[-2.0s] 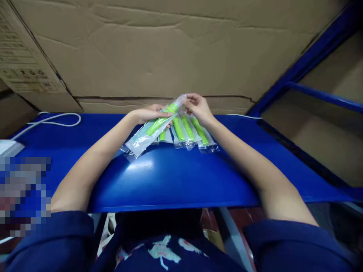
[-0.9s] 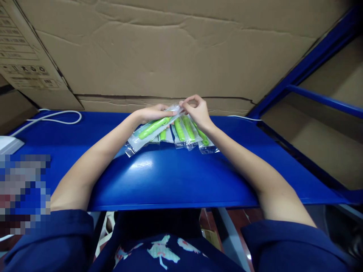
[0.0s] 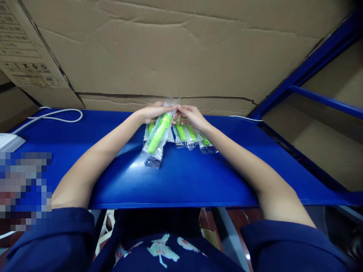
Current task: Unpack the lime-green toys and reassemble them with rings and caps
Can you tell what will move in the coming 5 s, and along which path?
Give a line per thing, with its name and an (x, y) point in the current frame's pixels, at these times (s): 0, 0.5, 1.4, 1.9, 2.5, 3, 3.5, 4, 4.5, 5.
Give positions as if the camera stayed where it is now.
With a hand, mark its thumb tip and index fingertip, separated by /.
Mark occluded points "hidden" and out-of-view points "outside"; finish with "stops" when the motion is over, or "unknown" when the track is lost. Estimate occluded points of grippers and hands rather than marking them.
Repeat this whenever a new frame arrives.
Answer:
lime-green toy stick: (161, 131) (168, 138) (168, 140) stops
clear plastic bag: (159, 135) (167, 141) stops
left hand: (180, 108)/(178, 113) (180, 106)/(179, 116) (175, 109)/(174, 106) (170, 111)/(172, 107) (173, 112)/(172, 106) (175, 106)/(168, 119) (178, 109)/(170, 119) (175, 101)/(167, 119) (177, 107)/(170, 119) (177, 107)/(168, 118)
right hand: (174, 102)/(177, 112) (173, 106)/(180, 113) (174, 112)/(177, 109) (177, 113)/(178, 113) (173, 107)/(179, 109) (173, 108)/(179, 115) (175, 104)/(171, 118) (172, 109)/(176, 121) stops

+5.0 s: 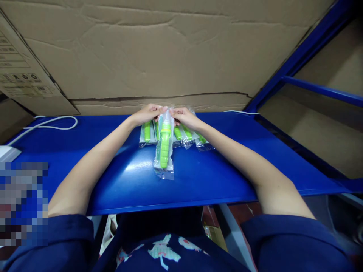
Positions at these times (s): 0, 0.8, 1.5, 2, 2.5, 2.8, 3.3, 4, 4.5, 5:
lime-green toy stick: (165, 142) (164, 134) (128, 125) (131, 128) (131, 128) (131, 128) (131, 128) (123, 127) (156, 125) (161, 122)
bagged lime-green toy: (202, 139) (202, 139) (202, 139) (202, 139) (193, 128) stops
clear plastic bag: (165, 144) (164, 135) (129, 126) (131, 130) (131, 130) (131, 130) (131, 130) (122, 130) (156, 127) (163, 124)
left hand: (170, 107)/(163, 119) (174, 103)/(169, 117) (134, 116)/(130, 111) (126, 117)/(123, 117) (124, 128)/(125, 124) (119, 129)/(121, 127) (117, 130)/(118, 127) (126, 134)/(122, 116) unknown
right hand: (165, 109)/(171, 121) (173, 98)/(175, 111) (201, 118)/(199, 119) (214, 117)/(212, 121) (194, 126)/(193, 128) (208, 126)/(208, 128) (206, 131)/(207, 128) (205, 125)/(205, 125) (150, 133)/(150, 121) (160, 132)/(157, 125)

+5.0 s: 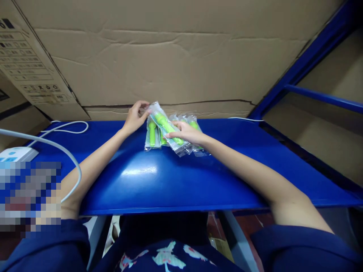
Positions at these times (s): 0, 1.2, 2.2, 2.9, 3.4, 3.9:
lime-green toy stick: (167, 127) (170, 129) (123, 133) (118, 134) stops
clear plastic bag: (168, 129) (174, 131) (225, 130) (226, 133) (227, 135) (227, 136)
left hand: (152, 110)/(149, 102) (150, 127)/(151, 122) (133, 117)/(131, 119) (156, 128)/(159, 126) (146, 123)/(147, 118) (139, 122)/(138, 122)
right hand: (166, 137)/(163, 130) (181, 141)/(175, 132) (228, 131)/(232, 134) unknown

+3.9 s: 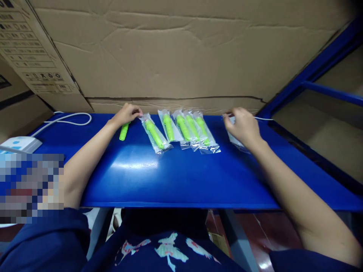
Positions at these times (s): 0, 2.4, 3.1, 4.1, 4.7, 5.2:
lime-green toy stick: (124, 129) (124, 129) (127, 130) (134, 132) stops
lime-green toy stick: (153, 132) (117, 121) (116, 124) stops
lime-green toy stick: (168, 127) (168, 127) (168, 127) (174, 126) (178, 133) (177, 131)
clear plastic bag: (154, 134) (156, 144) (177, 118) (236, 130) stops
clear plastic bag: (170, 127) (170, 127) (170, 127) (175, 127) (178, 134) (177, 134)
left hand: (143, 115)/(142, 116) (124, 100)/(130, 104) (141, 114)/(140, 110) (160, 122)/(164, 121) (158, 123)/(159, 118) (157, 125)/(155, 123)
right hand: (223, 116)/(222, 115) (168, 159)/(174, 157) (194, 134)/(186, 121) (180, 142)/(175, 133) (184, 140)/(190, 145) (182, 146)/(186, 144)

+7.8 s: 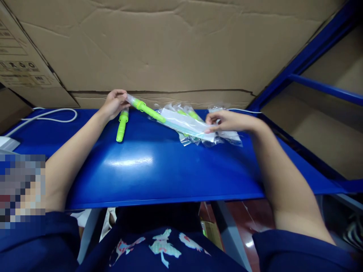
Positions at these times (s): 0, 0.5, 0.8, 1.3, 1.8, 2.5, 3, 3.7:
lime-green toy stick: (146, 109) (139, 129) (145, 131) (130, 132) (128, 130) stops
lime-green toy stick: (177, 118) (177, 118) (177, 118) (176, 123) (169, 131) (161, 137) (166, 132) (168, 132)
clear plastic bag: (184, 124) (211, 127) (226, 129) (225, 123) stops
clear plastic bag: (184, 137) (184, 137) (184, 137) (178, 125) (172, 133) (167, 140) (170, 134) (173, 134)
left hand: (129, 96)/(128, 93) (140, 107)/(141, 107) (150, 115)/(151, 111) (143, 123)/(147, 119) (155, 121)/(152, 119) (145, 116)/(144, 111) (147, 118)/(142, 120) (149, 125)/(147, 121)

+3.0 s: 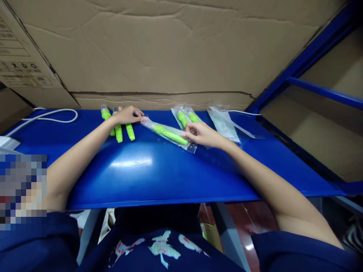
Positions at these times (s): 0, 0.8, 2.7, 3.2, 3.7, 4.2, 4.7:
lime-green toy stick: (167, 132) (169, 133) (162, 127) (157, 127) (157, 128) (141, 112) (134, 120)
bagged lime-green toy: (183, 119) (183, 119) (183, 119) (183, 119) (184, 124) (168, 133) (168, 134)
clear plastic bag: (170, 135) (173, 135) hidden (238, 123) (241, 126) stops
left hand: (147, 118)/(142, 121) (149, 126)/(147, 122) (144, 120)/(142, 120) (140, 118)/(138, 115) (161, 127)/(162, 130) (154, 122)/(150, 118) (146, 113)/(147, 113)

